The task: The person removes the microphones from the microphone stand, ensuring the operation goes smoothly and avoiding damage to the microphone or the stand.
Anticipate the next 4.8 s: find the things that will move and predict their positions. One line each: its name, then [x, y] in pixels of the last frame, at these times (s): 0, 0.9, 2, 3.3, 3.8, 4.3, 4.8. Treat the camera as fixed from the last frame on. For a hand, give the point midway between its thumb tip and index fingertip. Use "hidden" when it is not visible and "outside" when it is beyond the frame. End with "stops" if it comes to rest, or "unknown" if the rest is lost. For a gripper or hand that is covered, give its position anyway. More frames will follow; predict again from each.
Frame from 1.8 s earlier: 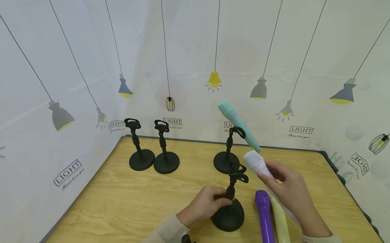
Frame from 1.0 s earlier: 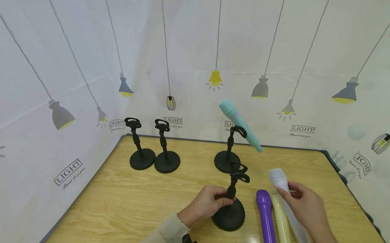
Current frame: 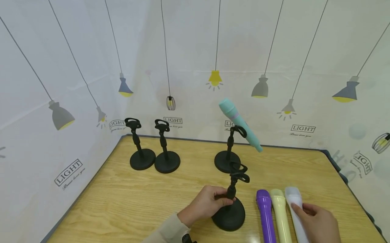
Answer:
right hand: [294, 200] [293, 205] [252, 188] [227, 184] [225, 183] [228, 186] [230, 186]

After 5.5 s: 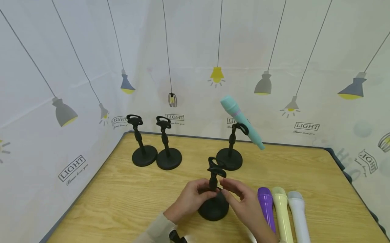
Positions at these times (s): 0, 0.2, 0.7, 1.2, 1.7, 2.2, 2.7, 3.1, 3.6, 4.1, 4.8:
black microphone stand: [213, 189] [207, 186] [192, 180] [178, 176] [163, 172] [150, 170] [139, 168] [132, 166] [128, 167] stops
left hand: [217, 187] [211, 185] [197, 178] [182, 173] [169, 170] [156, 166] [145, 163] [139, 163] [133, 162] [131, 167] [159, 169]
right hand: [220, 181] [217, 181] [202, 179] [191, 177] [182, 175] [173, 176] [167, 177] [165, 181] [164, 180] [167, 180] [187, 170]

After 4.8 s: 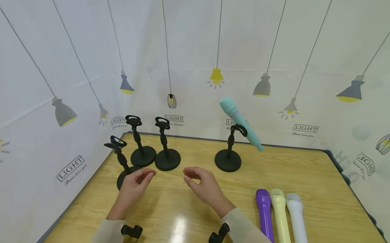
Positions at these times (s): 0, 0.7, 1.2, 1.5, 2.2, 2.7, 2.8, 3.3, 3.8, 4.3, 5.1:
teal microphone: [241, 124] [241, 124] [241, 124] [241, 124] [241, 123] [241, 123] [241, 124] [241, 127] [239, 134] [239, 143] [238, 162]
black microphone stand: [230, 147] [230, 147] [230, 147] [230, 147] [230, 147] [230, 148] [230, 148] [229, 152] [228, 159] [227, 168] [224, 188]
left hand: [157, 170] [190, 166] [206, 164] [214, 161] [225, 145] [231, 144] [231, 145] [229, 149] [228, 157] [227, 166] [226, 183]
right hand: [185, 171] [207, 161] [221, 153] [230, 146] [251, 136] [251, 135] [250, 135] [250, 138] [250, 145] [250, 155] [251, 171]

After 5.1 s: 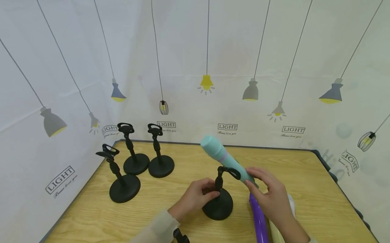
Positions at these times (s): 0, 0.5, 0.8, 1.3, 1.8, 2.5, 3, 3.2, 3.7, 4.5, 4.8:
teal microphone: [230, 164] [231, 172] [231, 174] [230, 174] [230, 173] [228, 172] [222, 167] [220, 164] [213, 158] [201, 148] [204, 148]
black microphone stand: [218, 190] [217, 197] stops
left hand: [220, 186] [219, 193] [218, 195] stops
right hand: [243, 173] [243, 181] [243, 182] [238, 173] [222, 165] [218, 164] [211, 158] [208, 156] [200, 149] [188, 141] [192, 141]

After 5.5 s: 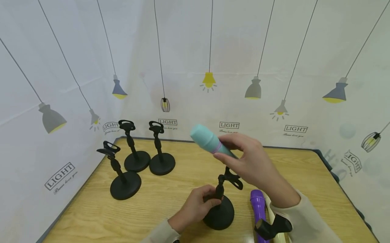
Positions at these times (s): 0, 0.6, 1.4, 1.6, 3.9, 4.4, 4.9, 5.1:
teal microphone: [228, 155] [246, 162] [269, 180] [275, 185] hidden hidden [310, 221] [310, 221]
right hand: [215, 146] [231, 151] [255, 163] [260, 167] unknown

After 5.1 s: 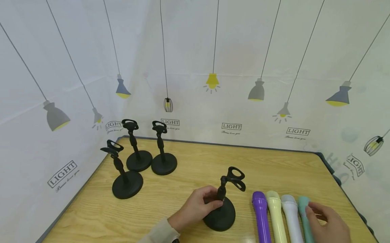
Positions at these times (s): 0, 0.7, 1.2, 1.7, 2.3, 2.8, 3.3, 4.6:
right hand: [303, 200] [262, 189] [238, 186] [224, 186] [219, 185] [215, 184] [216, 185] [225, 188]

